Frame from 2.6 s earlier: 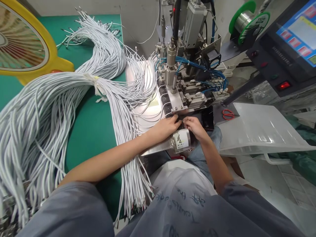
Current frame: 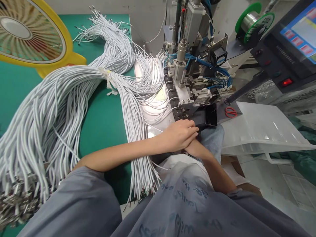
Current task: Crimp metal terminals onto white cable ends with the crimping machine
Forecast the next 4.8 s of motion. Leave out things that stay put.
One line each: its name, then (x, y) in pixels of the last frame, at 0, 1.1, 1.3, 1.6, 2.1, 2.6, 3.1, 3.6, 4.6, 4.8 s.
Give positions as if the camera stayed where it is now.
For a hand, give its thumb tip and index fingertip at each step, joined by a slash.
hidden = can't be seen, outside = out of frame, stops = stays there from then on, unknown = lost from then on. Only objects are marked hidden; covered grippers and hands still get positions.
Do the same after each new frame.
white cable: hidden (192, 120) (192, 121) (192, 120) (191, 120) (185, 114) (185, 115) (185, 115) (175, 108) (175, 109)
left hand: (197, 132)/(195, 132) (190, 121)/(195, 125) (188, 122)/(193, 125) (188, 120)/(191, 122) (189, 121)/(189, 124) (176, 118)/(183, 116) (177, 118)/(184, 116) (178, 118)/(184, 116) (168, 112)/(170, 113) (168, 112)/(170, 113)

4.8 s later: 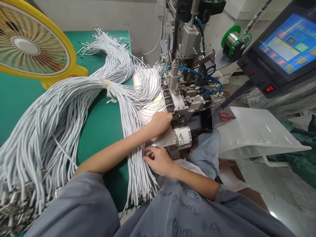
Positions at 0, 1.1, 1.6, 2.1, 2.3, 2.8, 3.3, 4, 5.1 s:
white cable: hidden hidden (144, 130) (162, 131) (191, 136) (193, 127) (190, 128) (189, 124) (188, 122)
left hand: (165, 118)/(167, 119) (180, 129)/(176, 132) (193, 146)/(184, 147) (196, 144)/(197, 140) (194, 136)/(196, 132) (192, 129)/(192, 132) (186, 128)/(190, 130) (186, 126)/(187, 129) (185, 124)/(185, 127)

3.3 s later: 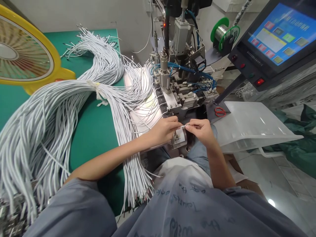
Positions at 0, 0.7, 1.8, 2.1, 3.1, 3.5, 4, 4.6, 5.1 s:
white cable: (182, 127) (181, 124) (180, 121) (179, 121) (176, 118) (175, 117) (176, 117) (163, 115) (155, 122)
left hand: (179, 127)/(183, 129) (179, 125)/(181, 128) (178, 123)/(178, 126) (177, 122)/(178, 124) (169, 122)/(176, 119) (170, 122)/(176, 120) (171, 122)/(175, 120) (159, 121)/(161, 121) (147, 96)/(143, 87)
right hand: (185, 126)/(185, 130) (184, 122)/(183, 128) (183, 121)/(181, 127) (183, 120)/(183, 128) (178, 118)/(179, 120) (178, 117)/(179, 120) (178, 117)/(179, 119) (185, 120)/(183, 124) (173, 128)/(172, 131)

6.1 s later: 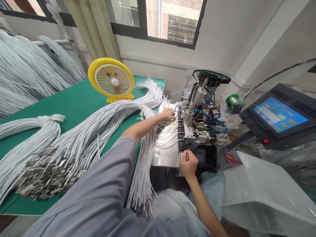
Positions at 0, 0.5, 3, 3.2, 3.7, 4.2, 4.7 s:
white cable: hidden hidden (187, 151) (191, 148) (190, 146) stops
bunch of crimped white cables: (169, 110) (170, 100) (168, 112) stops
left hand: (175, 117)/(175, 112) (172, 106)/(171, 102) (188, 153)/(185, 156) (192, 148)/(190, 151) (190, 146)/(189, 148) (190, 146)/(189, 149) (188, 144)/(184, 148)
right hand: (185, 153)/(183, 157) (222, 171)/(220, 170) (225, 176)/(224, 174) (225, 179)/(223, 181) (191, 147)/(188, 147) (192, 146)/(190, 149) (191, 145)/(189, 151)

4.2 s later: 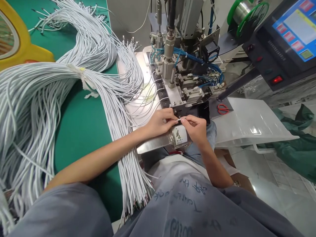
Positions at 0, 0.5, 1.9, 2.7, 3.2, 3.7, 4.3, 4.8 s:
white cable: (179, 119) (177, 118) (178, 117) (178, 116) (169, 111) (172, 108) (171, 109) (161, 112)
white cable: hidden hidden hidden hidden hidden (138, 154) (137, 148) (143, 143)
left hand: (179, 120)/(179, 123) (175, 118)/(172, 124) (172, 120)/(176, 120) (172, 121)/(176, 119) (161, 117)/(164, 116) (161, 115)/(164, 116) (161, 116)/(161, 119) (185, 141)/(176, 145)
right hand: (181, 120)/(179, 123) (180, 118)/(178, 127) (181, 115)/(181, 118) (179, 114)/(180, 117) (186, 129)/(183, 134) (137, 155)/(135, 152) (136, 147)/(139, 150) unknown

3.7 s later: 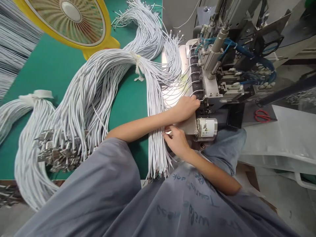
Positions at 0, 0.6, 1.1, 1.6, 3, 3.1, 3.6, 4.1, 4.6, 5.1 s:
white cable: (200, 101) (199, 101) (190, 103) stops
white cable: (165, 132) (164, 128) (170, 124) (176, 121) (215, 114) (214, 115) (211, 109) (208, 110) stops
left hand: (192, 103)/(193, 105) (192, 104)/(190, 107) (213, 131)/(202, 133) (220, 141)/(215, 141) (208, 114)/(209, 119) (206, 114)/(208, 118) (201, 112)/(206, 110) stops

